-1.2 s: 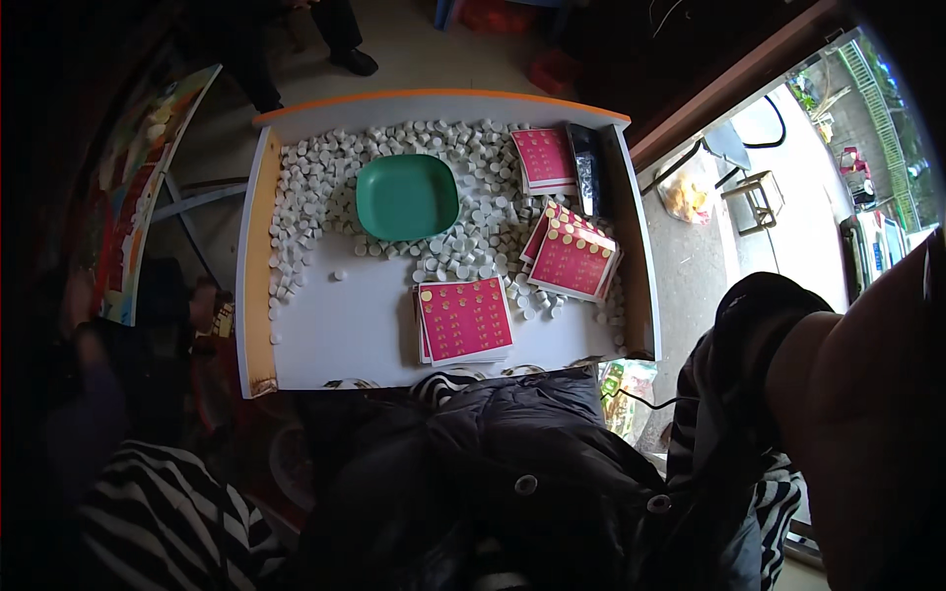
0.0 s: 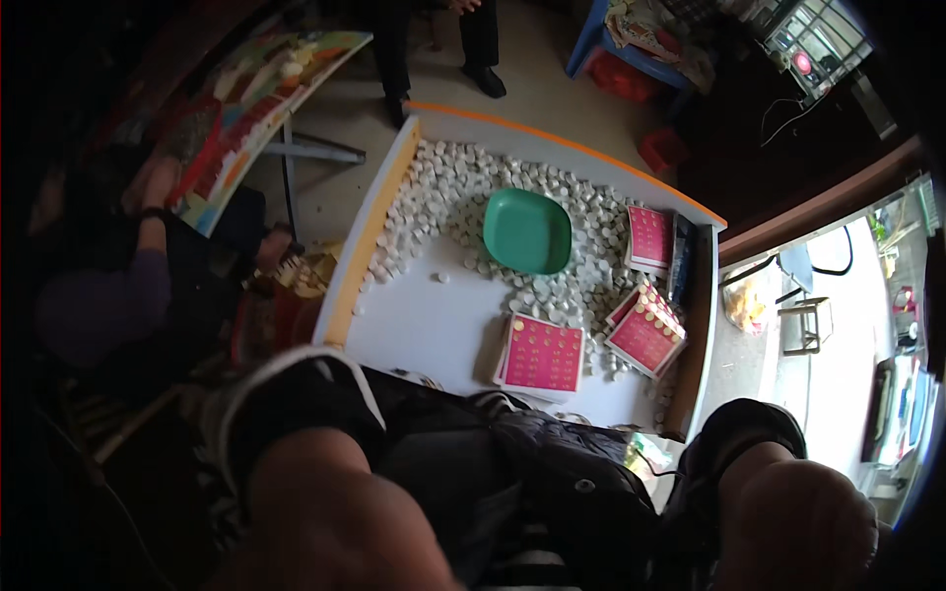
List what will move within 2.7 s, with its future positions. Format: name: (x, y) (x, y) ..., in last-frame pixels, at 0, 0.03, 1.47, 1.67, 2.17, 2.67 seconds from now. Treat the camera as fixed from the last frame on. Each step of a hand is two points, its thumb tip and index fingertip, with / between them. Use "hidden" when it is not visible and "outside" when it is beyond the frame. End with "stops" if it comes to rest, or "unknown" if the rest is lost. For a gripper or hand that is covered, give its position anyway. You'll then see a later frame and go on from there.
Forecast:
left hand: outside outside outside (459, 315)/(463, 303) (512, 326)/(512, 315) (441, 281)/(437, 270)
right hand: (782, 484)/(803, 463) (779, 493)/(799, 474) (739, 451)/(747, 436) (589, 334)/(589, 305) (530, 341)/(531, 318) (536, 338)/(537, 323)

